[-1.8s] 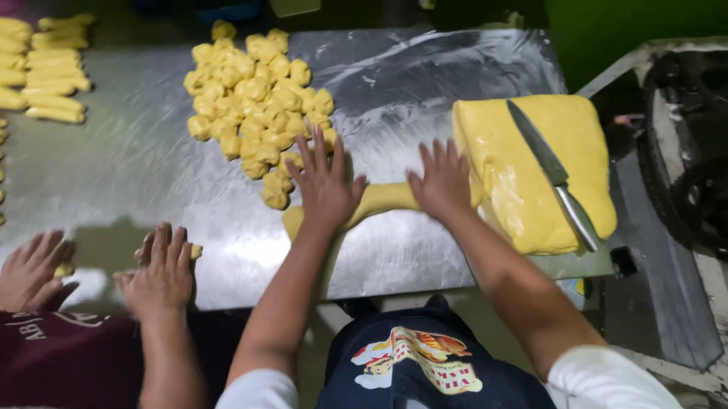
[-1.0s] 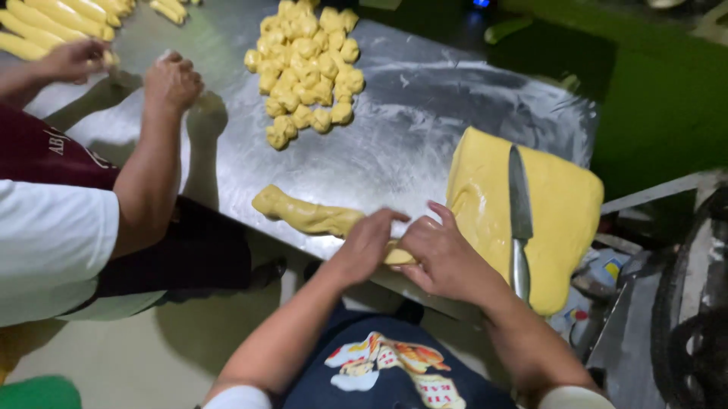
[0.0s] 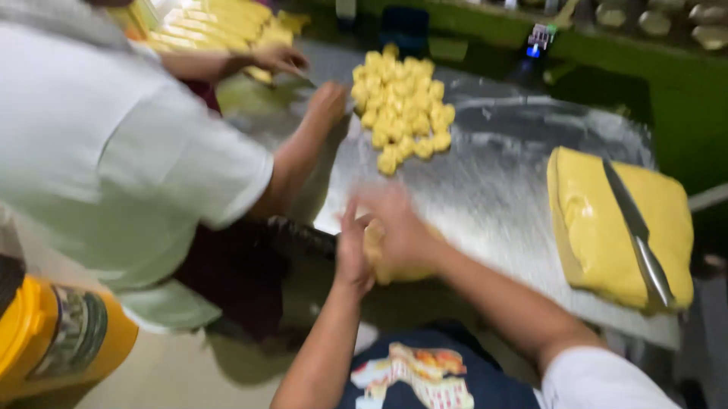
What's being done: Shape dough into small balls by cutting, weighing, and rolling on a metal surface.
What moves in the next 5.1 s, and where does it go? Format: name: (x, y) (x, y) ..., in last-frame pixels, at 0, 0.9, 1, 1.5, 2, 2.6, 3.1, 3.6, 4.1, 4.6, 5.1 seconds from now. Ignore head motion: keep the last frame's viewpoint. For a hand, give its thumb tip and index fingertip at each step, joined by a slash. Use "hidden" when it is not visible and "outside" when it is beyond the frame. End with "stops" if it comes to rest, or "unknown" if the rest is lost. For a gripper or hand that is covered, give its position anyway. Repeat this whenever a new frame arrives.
long yellow dough rope: (384, 257) (423, 238) (418, 248) (407, 239) (410, 241) (406, 246) (402, 254) (426, 230) (396, 234) (379, 249) (394, 232)
left hand: (357, 219)/(368, 207) (383, 195)/(377, 198) (377, 203)/(378, 202) (374, 204)/(379, 188) (421, 237)/(424, 237) (368, 219)/(379, 219) (360, 218)/(371, 212) (469, 234)/(461, 237) (383, 206)/(383, 197) (364, 207)/(369, 197) (436, 233)/(428, 236)
right hand: (354, 244)/(356, 192) (382, 203)/(385, 194) (382, 205)/(379, 190) (373, 204)/(376, 187) (368, 182)/(379, 174) (370, 198)/(377, 192) (361, 207)/(370, 207) (376, 166)/(384, 140) (382, 197)/(381, 184) (368, 203)/(374, 202) (373, 168)/(381, 156)

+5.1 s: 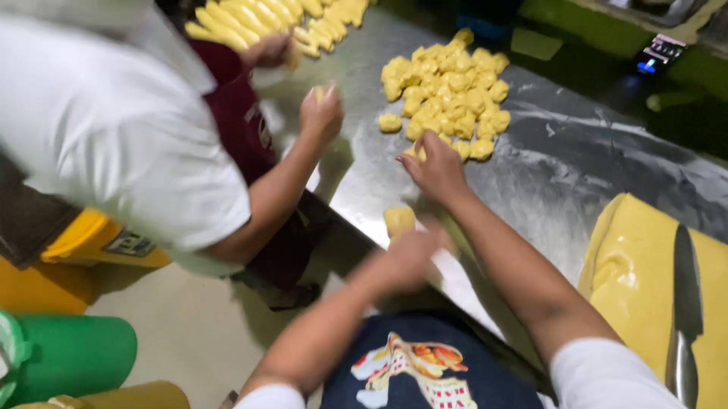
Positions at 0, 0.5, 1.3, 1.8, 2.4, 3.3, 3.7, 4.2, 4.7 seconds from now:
long yellow dough rope: (403, 229) (407, 232) (392, 229) (424, 219) (372, 259) (413, 235) (403, 224) (391, 265) (367, 236)
left hand: (445, 244)/(437, 245) (378, 194)/(389, 199) (397, 184)/(409, 192) (429, 181)/(424, 167) (409, 199)/(416, 208) (451, 231)/(446, 238) (377, 190)/(391, 193) (413, 267)/(410, 262) (392, 205)/(404, 200)
right hand: (400, 158)/(411, 148) (381, 184)/(389, 177) (396, 168)/(400, 170) (412, 151)/(414, 148) (379, 140)/(403, 123) (400, 144)/(419, 124) (390, 179)/(397, 183) (376, 164)/(396, 136) (370, 213)/(376, 195)

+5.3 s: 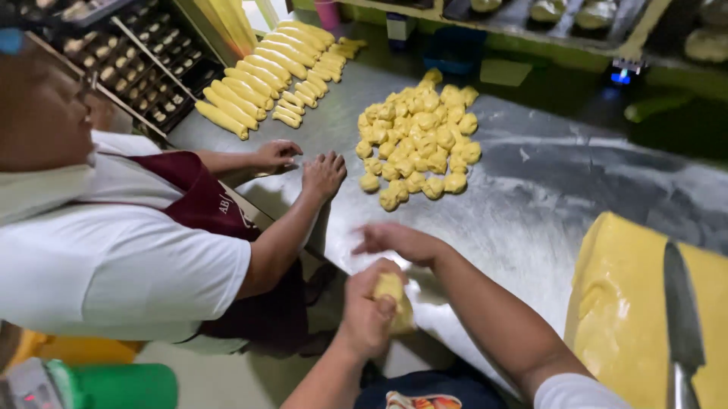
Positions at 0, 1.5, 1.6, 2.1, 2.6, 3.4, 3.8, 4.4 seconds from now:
long yellow dough rope: (394, 301) (537, 154) (540, 151) (514, 210) (472, 297) (405, 290) (352, 312) (316, 337)
left hand: (398, 301)/(407, 292) (401, 269)/(395, 247) (403, 268)/(395, 246) (406, 268)/(398, 242) (394, 289)/(388, 254) (390, 250)/(407, 247) (359, 281)/(367, 285) (316, 295)/(333, 287)
right hand: (368, 245)/(361, 232) (533, 108)/(551, 112) (540, 104)/(551, 118) (476, 192)/(509, 176) (420, 343)/(453, 306) (388, 268)/(392, 232) (335, 276)/(350, 269) (302, 282)/(320, 280)

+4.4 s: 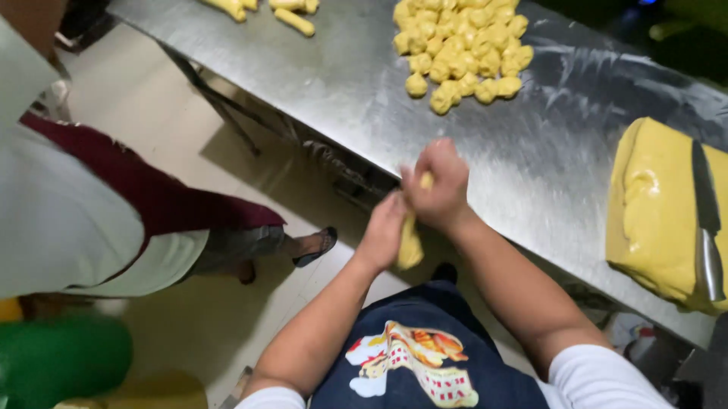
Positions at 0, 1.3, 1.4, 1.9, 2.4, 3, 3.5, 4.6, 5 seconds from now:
long yellow dough rope: (411, 233) (442, 179) (489, 233) (405, 180) hidden hidden hidden hidden hidden
steel kitchen knife: (708, 222) (708, 222) (708, 222) (708, 222) (708, 222) (698, 227) (683, 183) (711, 283) outside
left hand: (394, 195)/(408, 187) (456, 183)/(456, 193) (470, 205)/(469, 211) (401, 159)/(421, 166) (665, 272)/(665, 254) (657, 242)/(614, 208) (630, 201)/(657, 153) (471, 208)/(465, 172) (518, 207)/(522, 171)
right hand: (396, 175)/(411, 174) (418, 121)/(431, 115) (416, 113)/(433, 97) (398, 178)/(400, 156) (523, 173)/(552, 108) (692, 256)/(717, 238) (683, 202)/(712, 177) (715, 325)/(726, 287) (538, 223)/(548, 199)

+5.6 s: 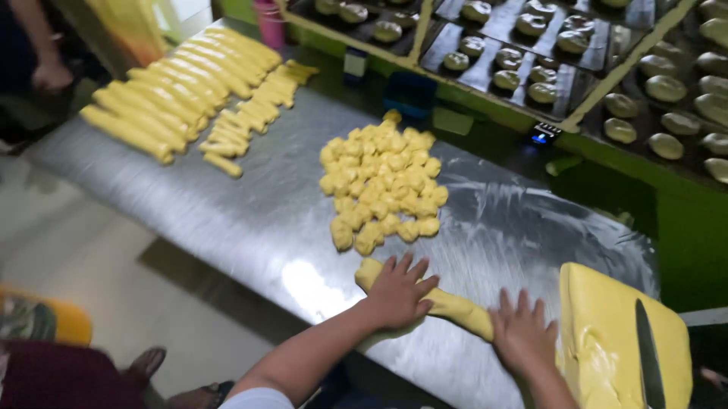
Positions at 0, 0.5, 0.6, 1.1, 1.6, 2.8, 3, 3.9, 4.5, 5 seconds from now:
long yellow dough strip: (444, 304) (444, 344) (449, 356) (411, 341) (385, 351) (398, 297) (386, 296) (422, 328) (408, 335) (397, 310)
left hand: (431, 300)/(435, 270) (530, 385)/(514, 357) (521, 379)/(521, 368) (434, 353)/(444, 353) (377, 294)/(391, 286) (439, 272)/(443, 272) (417, 262)/(427, 260) (434, 284)/(426, 257) (475, 381)/(476, 364) (407, 283)/(420, 281)
right hand: (489, 308)/(502, 287) (518, 402)/(520, 384) (513, 379)/(515, 366) (426, 310)/(439, 307) (384, 296)/(395, 302) (443, 227)/(450, 226) (434, 232)/(441, 222) (444, 265)/(444, 259) (431, 238)/(461, 229) (414, 273)/(420, 261)

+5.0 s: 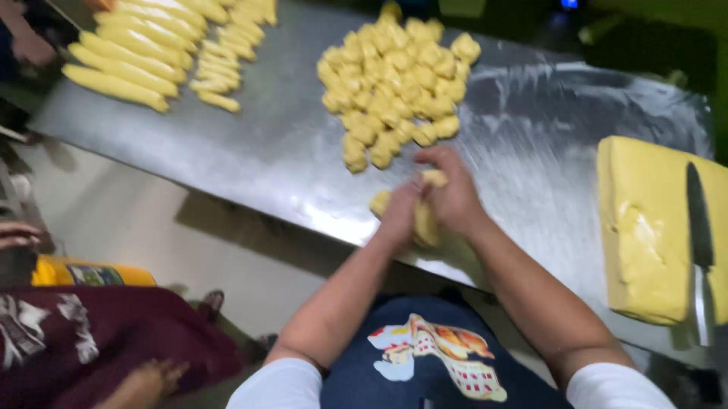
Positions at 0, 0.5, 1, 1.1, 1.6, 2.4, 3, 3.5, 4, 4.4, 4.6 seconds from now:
long yellow dough strip: (419, 216) (430, 222) (430, 220) (425, 242) (418, 225) (454, 185) (436, 212) (459, 191) (460, 224) (466, 225) (448, 206)
left hand: (425, 189)/(439, 185) (457, 212)/(452, 204) (459, 217)/(457, 210) (488, 257)/(487, 249) (434, 186)/(439, 180) (454, 169)/(454, 177) (455, 167)/(465, 156) (474, 163)/(476, 169) (446, 163)/(450, 168) (494, 204)/(498, 200) (472, 198)/(470, 179)
right hand: (430, 174)/(435, 162) (428, 153)/(439, 129) (431, 175)/(439, 161) (438, 147)/(458, 128) (427, 170)/(433, 165) (458, 144)/(466, 143) (447, 154)/(457, 145) (469, 124)/(480, 120) (447, 150)/(452, 156) (462, 124)/(486, 107) (454, 151)/(471, 136)

